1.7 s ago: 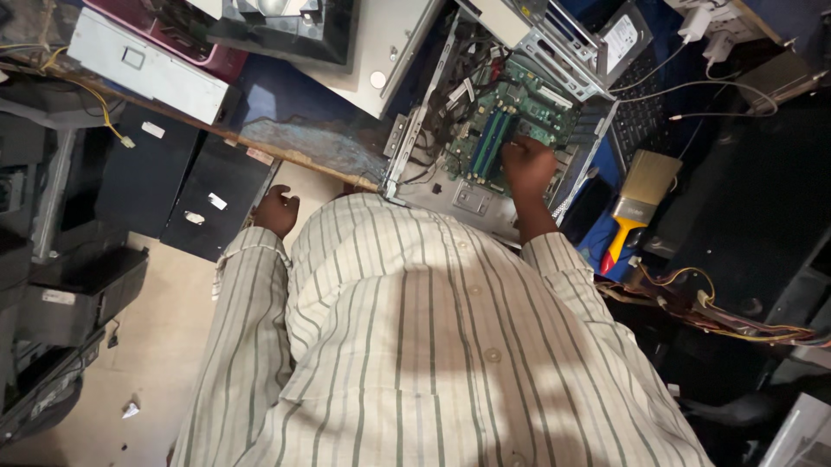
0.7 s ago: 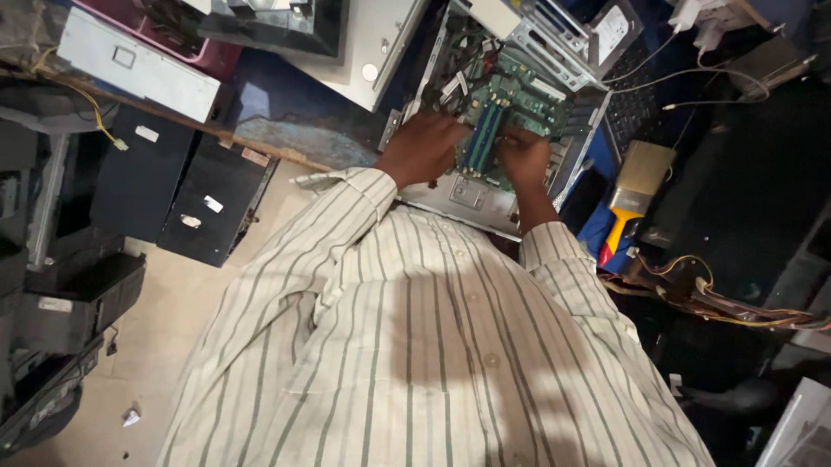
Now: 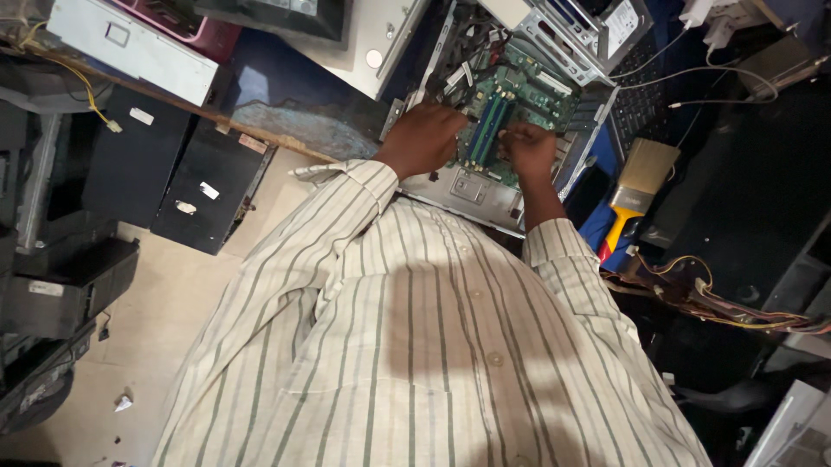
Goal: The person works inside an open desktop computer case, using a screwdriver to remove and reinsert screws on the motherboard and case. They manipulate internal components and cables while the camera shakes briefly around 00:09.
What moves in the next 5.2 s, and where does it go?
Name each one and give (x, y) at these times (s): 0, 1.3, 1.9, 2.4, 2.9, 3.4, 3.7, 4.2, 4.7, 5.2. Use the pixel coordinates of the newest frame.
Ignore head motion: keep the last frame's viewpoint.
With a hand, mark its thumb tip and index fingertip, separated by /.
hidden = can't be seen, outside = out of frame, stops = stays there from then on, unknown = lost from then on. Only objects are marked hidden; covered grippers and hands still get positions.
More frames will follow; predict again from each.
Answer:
right hand: (502, 132)/(505, 130) (495, 132)/(502, 138) (507, 117)/(510, 95) (509, 112)/(508, 90) (513, 105)/(509, 95) (509, 108)/(512, 99) (501, 116)/(507, 124) (495, 122)/(496, 138) (495, 116)/(498, 124) (490, 115)/(496, 127)

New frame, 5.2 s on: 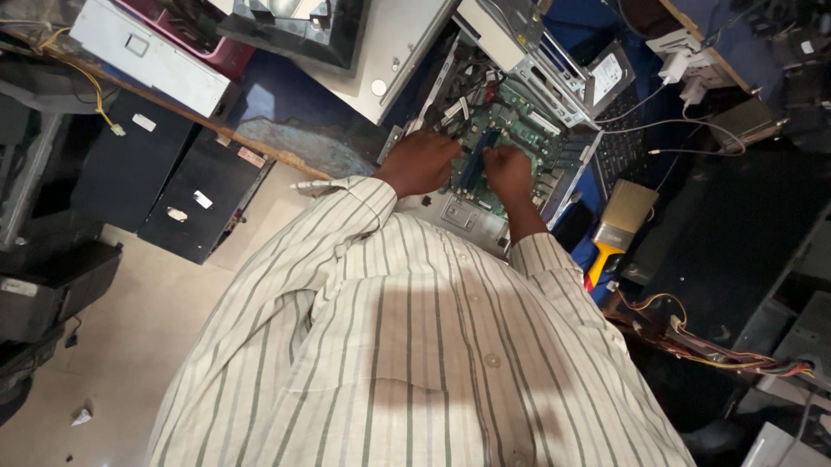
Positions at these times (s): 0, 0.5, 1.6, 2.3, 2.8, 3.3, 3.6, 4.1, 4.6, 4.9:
right hand: (485, 149)/(490, 161) (483, 151)/(491, 159) (482, 150)/(492, 162) (483, 151)/(493, 161) (482, 151)/(491, 160) (481, 150)/(489, 162) (479, 149)/(485, 155) (477, 147)/(487, 161) (474, 165)/(497, 131) (467, 180)/(488, 129)

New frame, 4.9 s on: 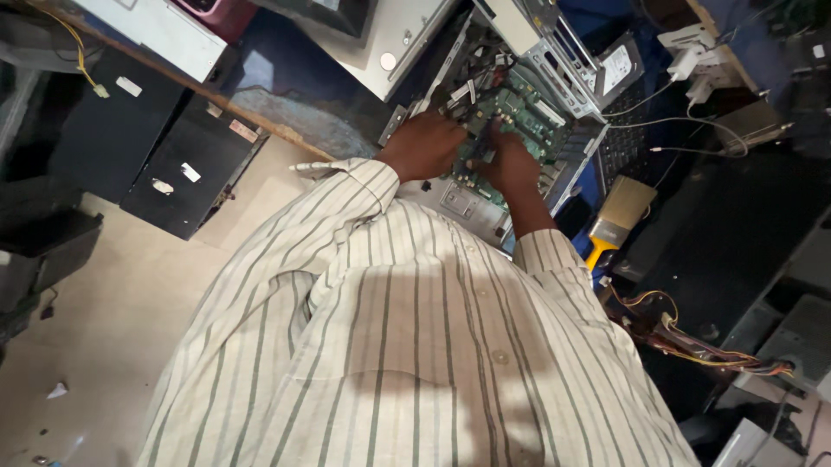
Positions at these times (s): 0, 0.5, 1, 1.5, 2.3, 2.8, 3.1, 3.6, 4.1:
right hand: (470, 169)/(494, 118) (478, 155)/(505, 126) (489, 150)/(495, 150) (496, 141)/(500, 142) (495, 164)/(495, 167) (488, 158)/(497, 156) (488, 153)/(495, 149) stops

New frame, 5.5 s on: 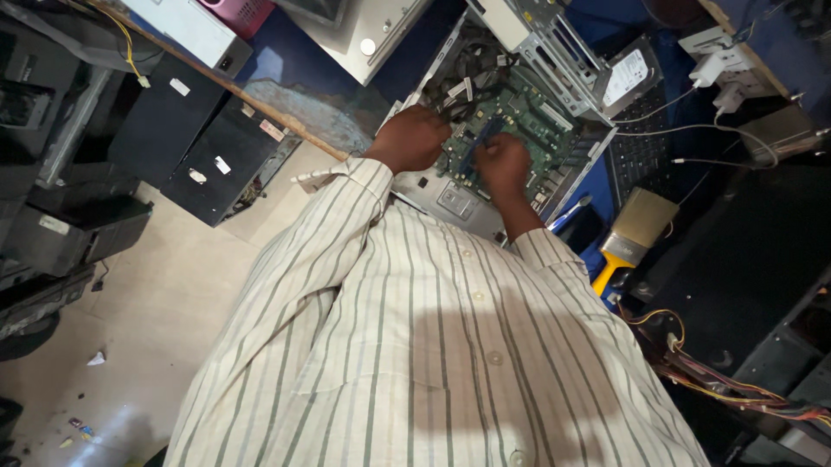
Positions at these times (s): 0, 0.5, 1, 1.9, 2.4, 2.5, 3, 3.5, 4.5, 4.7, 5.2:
left hand: (435, 147)/(439, 139) (434, 147)/(438, 140) (437, 150)/(436, 140) (442, 160)/(443, 148) (441, 175)/(444, 163) (447, 174)/(447, 160) (448, 169)/(449, 157) (462, 153)/(456, 145) (427, 154)/(430, 140) stops
right hand: (480, 148)/(488, 146) (479, 148)/(487, 150) (469, 153)/(502, 120) (467, 151)/(490, 122) (466, 151)/(490, 124) (466, 149)/(489, 125) (465, 147)/(487, 123) (464, 147)/(486, 122) (490, 122)/(499, 115) (492, 121)/(499, 114) (479, 131)/(487, 141)

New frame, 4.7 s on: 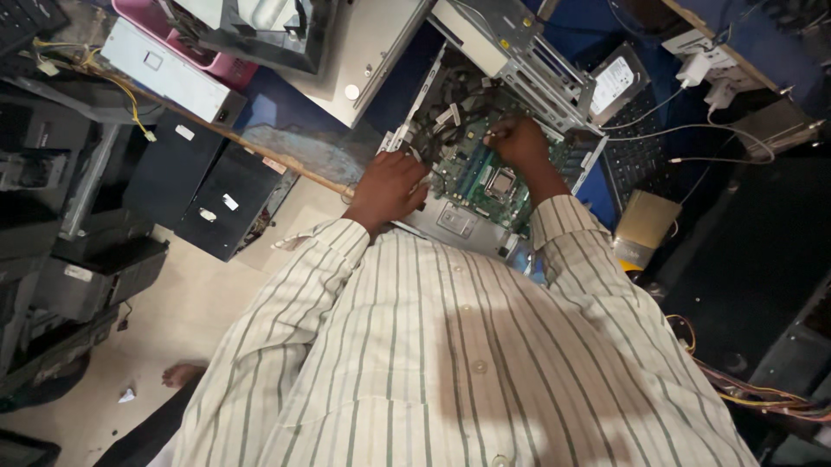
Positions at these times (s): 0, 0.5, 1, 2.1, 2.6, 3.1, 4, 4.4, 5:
left hand: (425, 188)/(425, 174) (426, 189)/(426, 173) (427, 191)/(426, 173) (419, 189)/(425, 174) (439, 204)/(448, 179) (485, 321)/(510, 301) (443, 210)/(436, 189) (449, 198)/(451, 174) (441, 204)/(462, 178)
right hand: (487, 144)/(493, 136) (475, 155)/(485, 163) (483, 160)/(490, 160) (461, 186)/(473, 189) (445, 194)/(456, 177) (463, 221)/(472, 215) (483, 176)/(490, 175) (463, 177)/(472, 178) (464, 191)/(466, 172)

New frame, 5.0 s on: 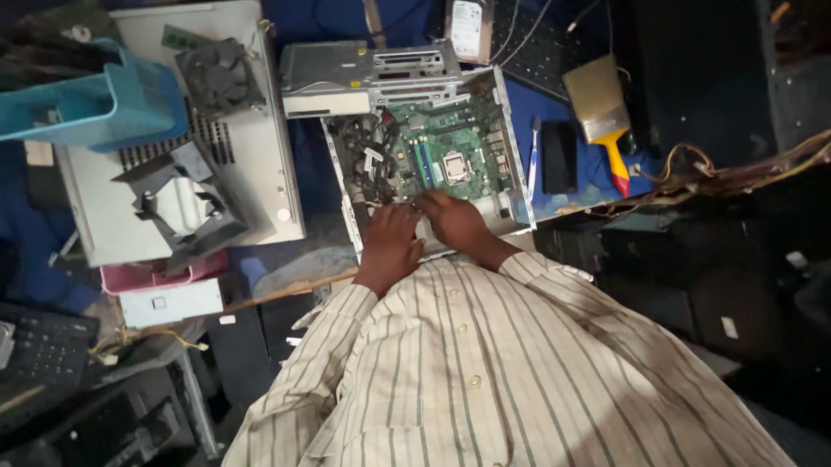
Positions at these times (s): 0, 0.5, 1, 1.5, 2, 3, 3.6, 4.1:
blue and red screwdriver: hidden hidden hidden hidden hidden (551, 161) (589, 191) (540, 206)
left hand: (422, 246)/(419, 215) (416, 244)/(414, 221) (415, 244)/(413, 224) (417, 244)/(415, 224) (419, 242)/(418, 225) (422, 251)/(419, 241) (419, 249)/(425, 220) (424, 247)/(417, 233)
right hand: (432, 216)/(421, 202) (426, 223)/(417, 208) (431, 220)/(426, 205) (438, 218)/(433, 209) (533, 211)/(534, 198) (547, 162)/(548, 160) (596, 206)/(610, 182) (533, 209)/(546, 199)

